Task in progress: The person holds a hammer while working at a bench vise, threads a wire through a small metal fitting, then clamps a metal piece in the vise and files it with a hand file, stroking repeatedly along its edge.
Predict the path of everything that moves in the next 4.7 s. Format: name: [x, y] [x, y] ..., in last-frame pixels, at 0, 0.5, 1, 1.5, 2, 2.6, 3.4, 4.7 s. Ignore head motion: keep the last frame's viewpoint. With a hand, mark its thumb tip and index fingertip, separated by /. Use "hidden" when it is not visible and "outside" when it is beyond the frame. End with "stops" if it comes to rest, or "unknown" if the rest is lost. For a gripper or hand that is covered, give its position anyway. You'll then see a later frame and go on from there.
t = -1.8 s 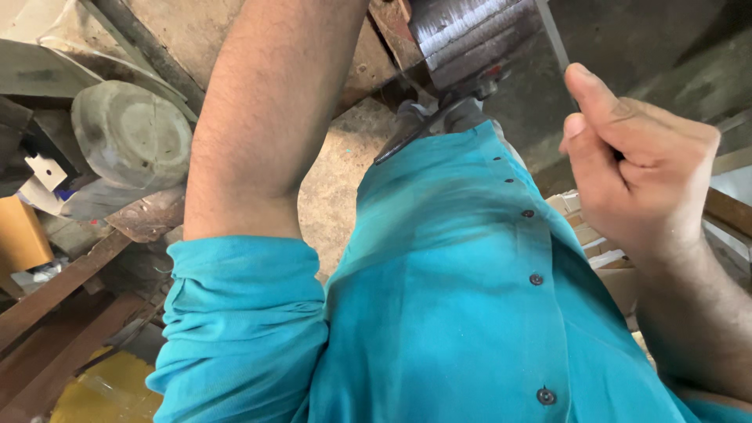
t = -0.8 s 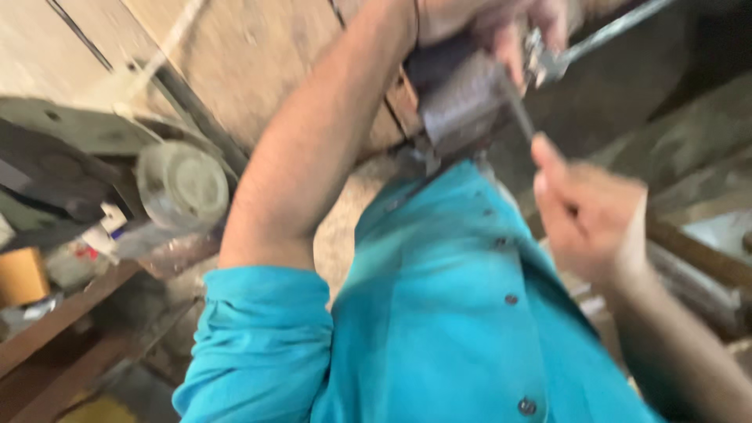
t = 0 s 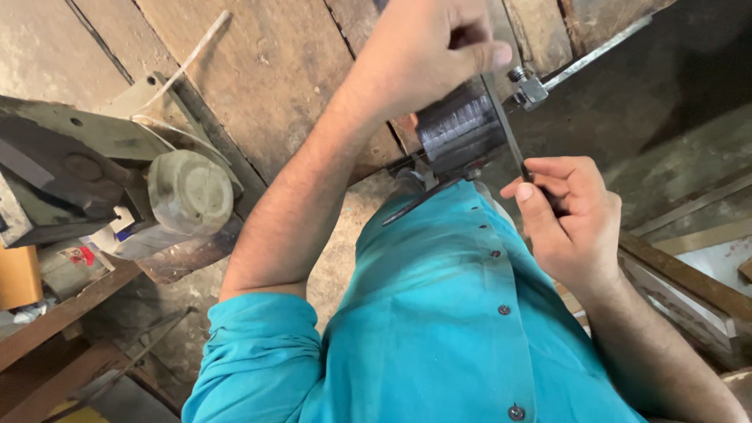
thin metal hand file: [504, 123] [506, 127] [498, 88] [504, 130] [497, 89] [505, 141] [490, 100] [484, 83]
left hand: [500, 54]/[469, 52] [497, 63]/[469, 63] [476, 27]/[452, 25] [505, 54]/[474, 60] [480, 26]/[455, 25] [492, 65]/[464, 61] unknown
right hand: [528, 193]/[535, 171] [521, 179]/[522, 172] [520, 166]/[522, 159] [518, 178]/[522, 172] [520, 167]/[530, 157] [518, 182]/[522, 178] [507, 165]/[513, 166] [509, 156]/[515, 156]

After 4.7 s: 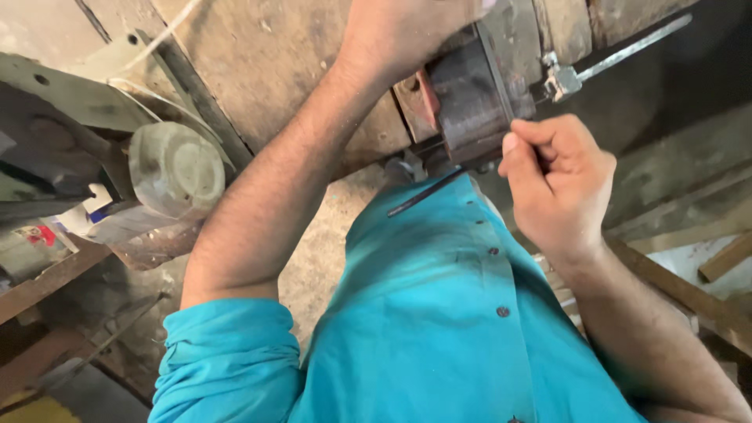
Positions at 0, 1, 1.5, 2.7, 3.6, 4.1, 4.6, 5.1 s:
thin metal hand file: [496, 73] [498, 82] [492, 91] [489, 87] [486, 100] [497, 145] [493, 112] [501, 143]
left hand: [475, 1]/[446, 2] outside/[451, 8] [496, 33]/[457, 41] [477, 29]/[445, 41] [467, 38]/[444, 48] [477, 47]/[453, 67] [487, 44]/[455, 55] [500, 79]/[466, 78]
right hand: [517, 151]/[523, 151] [515, 159]/[520, 154] [509, 170]/[516, 167] [508, 167]/[513, 166] [504, 176]/[510, 175] [506, 192]/[513, 185] [511, 185]/[518, 179] [516, 212]/[524, 209]

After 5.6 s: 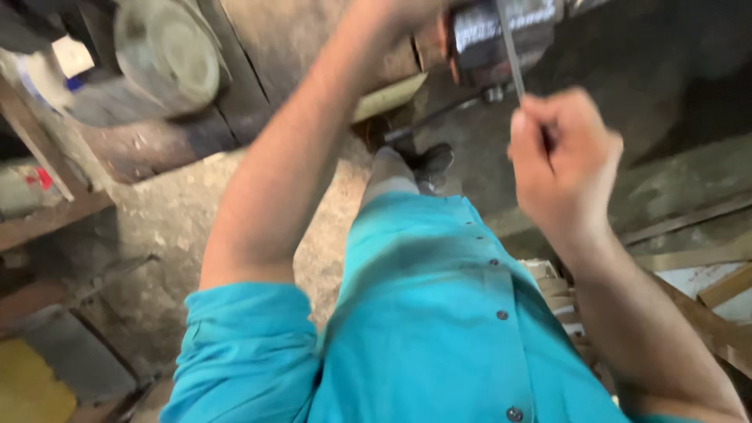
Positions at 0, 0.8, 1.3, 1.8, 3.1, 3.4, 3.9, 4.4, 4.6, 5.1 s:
thin metal hand file: [511, 49] [514, 22] [496, 17] [504, 24] [509, 68] [504, 66] [492, 25] [487, 23] [499, 75] [494, 44]
left hand: outside/[478, 7] outside outside outside outside/[465, 8] outside outside outside outside outside/[469, 9]
right hand: [519, 101]/[526, 113] [522, 111]/[530, 107] [504, 105]/[510, 105] [511, 112]/[519, 108] [519, 152]/[529, 146] [509, 135]/[519, 133] [505, 111]/[511, 111] [496, 107]/[504, 102] [501, 119]/[509, 114] [499, 124]/[506, 121]

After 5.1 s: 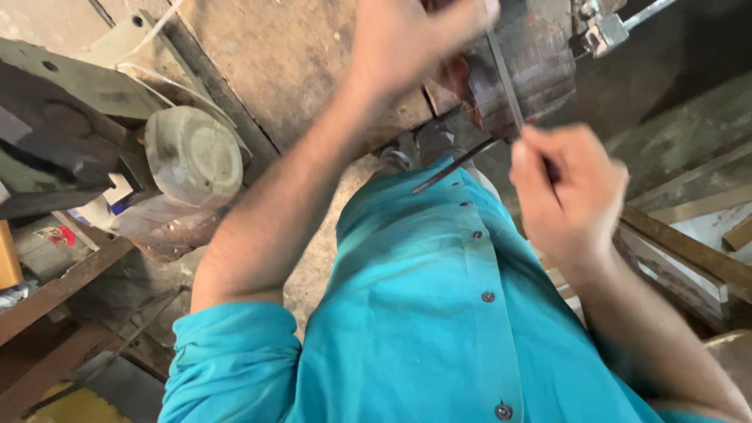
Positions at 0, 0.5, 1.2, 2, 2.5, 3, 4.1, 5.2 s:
thin metal hand file: [505, 80] [508, 64] [495, 59] [507, 115] [494, 64] [508, 117] [489, 70] [487, 60]
left hand: [491, 16]/[475, 48] outside/[460, 16] [468, 6]/[452, 33] [490, 27]/[466, 39] [464, 10]/[448, 25] [497, 26]/[469, 44] [465, 13]/[444, 29] outside/[430, 8]
right hand: [520, 154]/[527, 150] [526, 150]/[534, 144] [518, 144]/[525, 147] [518, 156]/[525, 153] [515, 150]/[523, 147] [518, 159]/[526, 156] [512, 150]/[519, 149] [509, 138]/[515, 136]

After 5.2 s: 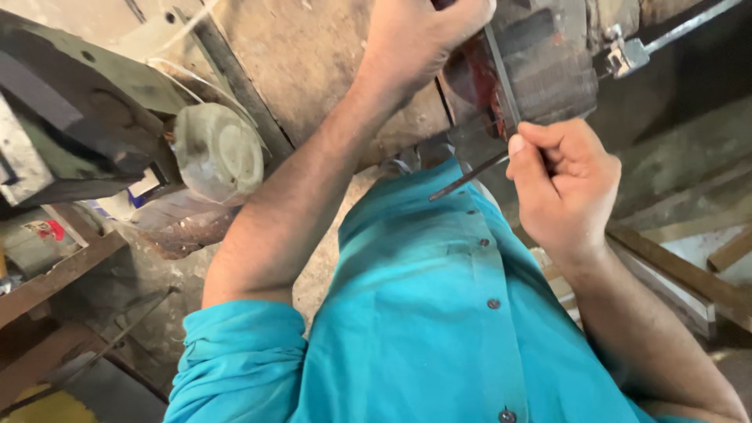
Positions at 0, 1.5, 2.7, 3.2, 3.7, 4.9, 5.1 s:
thin metal hand file: [503, 75] [501, 72] [530, 82] [511, 84] [518, 73] [536, 89] [528, 95]
left hand: [472, 8]/[450, 23] [482, 8]/[460, 24] [480, 113]/[467, 92] [496, 26]/[483, 33] [483, 26]/[473, 40] [501, 19]/[482, 27] [515, 28]/[491, 38]
right hand: [522, 151]/[527, 150] [516, 144]/[524, 144] [541, 161]/[549, 157] [526, 164]/[533, 162] [530, 154]/[537, 153] [545, 165]/[553, 161] [542, 177]/[550, 176]

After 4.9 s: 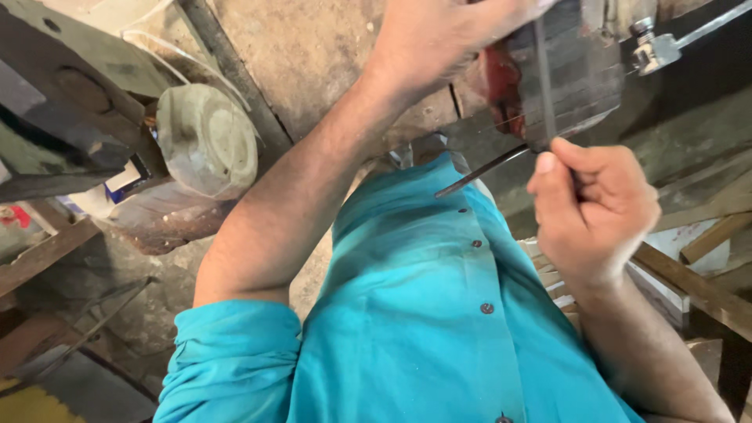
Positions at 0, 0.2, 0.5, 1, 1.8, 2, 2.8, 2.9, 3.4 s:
thin metal hand file: [545, 82] [537, 88] [533, 82] [530, 64] [541, 124] [529, 64] [534, 77] [545, 129] [545, 81]
left hand: [512, 6]/[490, 14] [529, 17]/[502, 26] [528, 41]/[507, 51] [505, 7]/[482, 12] [535, 45]/[504, 43] [526, 9]/[506, 25] [534, 23]/[508, 40] [539, 36]/[511, 49] [529, 13]/[503, 23]
right hand: [551, 163]/[559, 159] [547, 175]/[555, 173] [537, 158]/[549, 156] [542, 146]/[549, 141] [542, 164]/[551, 162] [537, 149]/[545, 151] [542, 161]/[550, 166] [547, 170]/[554, 172] [552, 166]/[560, 167]

